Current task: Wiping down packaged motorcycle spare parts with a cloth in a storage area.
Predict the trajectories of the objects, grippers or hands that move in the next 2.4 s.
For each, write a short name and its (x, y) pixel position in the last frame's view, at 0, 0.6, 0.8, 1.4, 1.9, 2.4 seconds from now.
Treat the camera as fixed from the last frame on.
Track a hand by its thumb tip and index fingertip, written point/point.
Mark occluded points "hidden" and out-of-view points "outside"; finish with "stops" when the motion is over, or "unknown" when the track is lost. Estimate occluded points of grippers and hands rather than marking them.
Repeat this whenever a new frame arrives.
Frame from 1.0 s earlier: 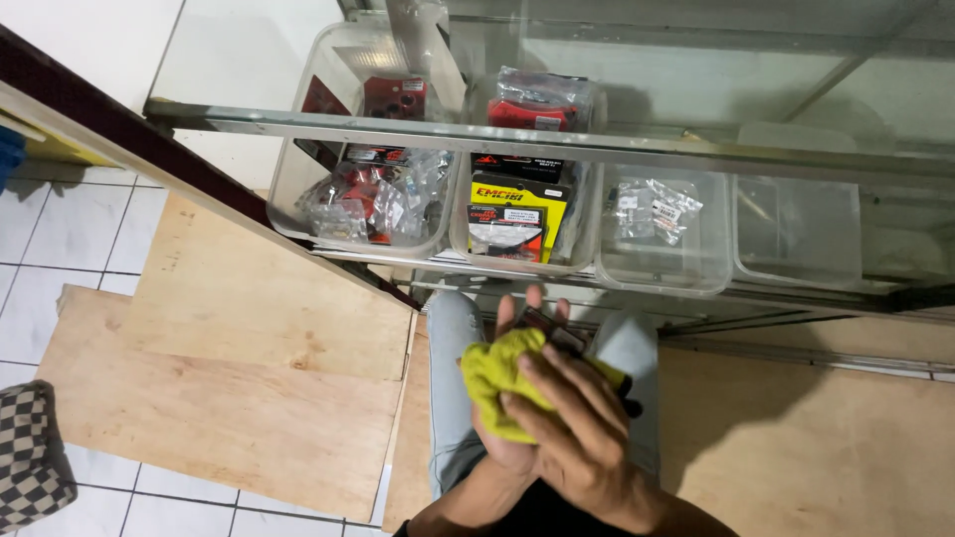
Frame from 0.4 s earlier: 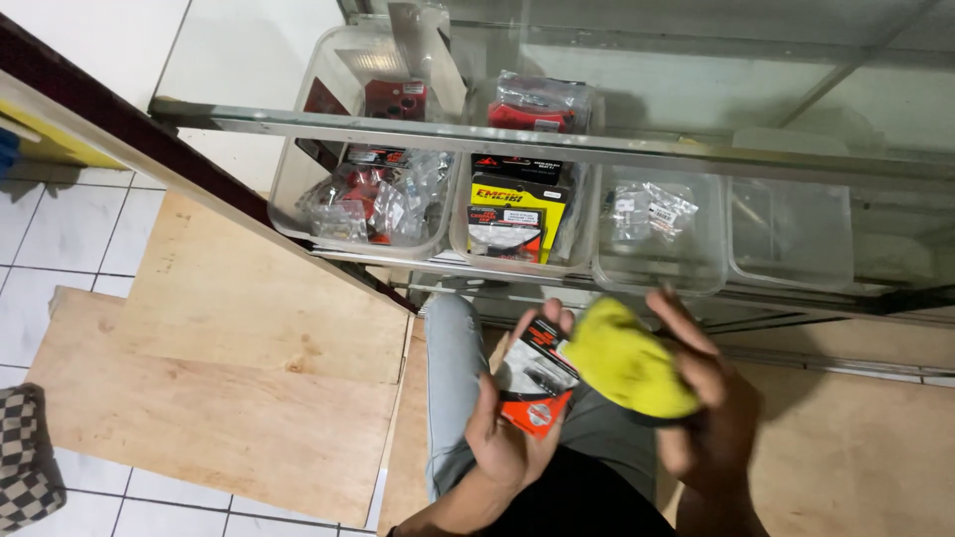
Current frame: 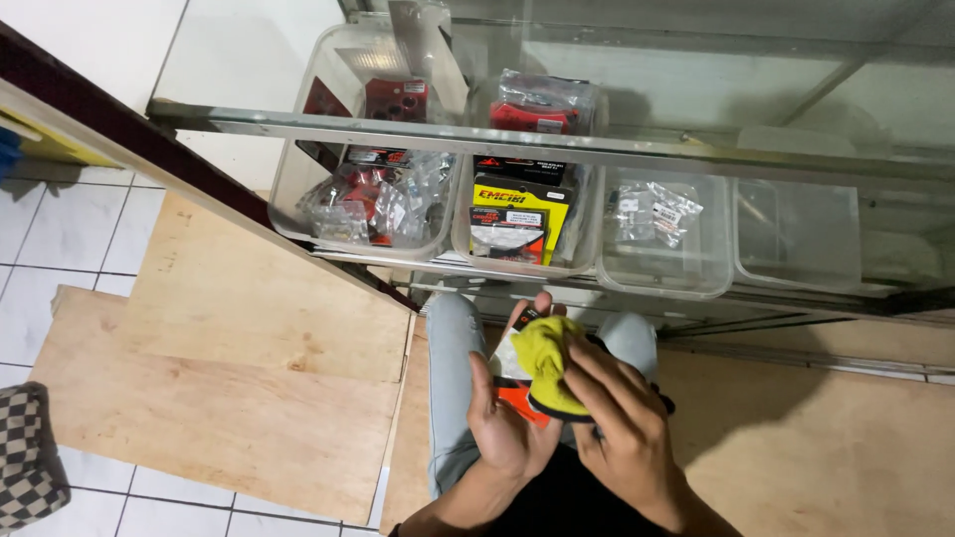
yellow cloth: (551, 365) (617, 390) (568, 401) (645, 354) (618, 419) (568, 370)
orange and black spare part packet: (516, 370) (526, 360) (517, 357) (539, 368) (515, 359) (526, 356)
left hand: (475, 353)/(529, 304) (469, 352)/(512, 301) (476, 359)/(524, 304) (521, 363)/(547, 320) (496, 339)/(535, 315) (502, 341)/(544, 329)
right hand: (573, 401)/(566, 362) (643, 422)/(647, 363) (569, 424)/(577, 373) (638, 391)/(668, 337) (630, 439)/(619, 396) (580, 414)/(577, 381)

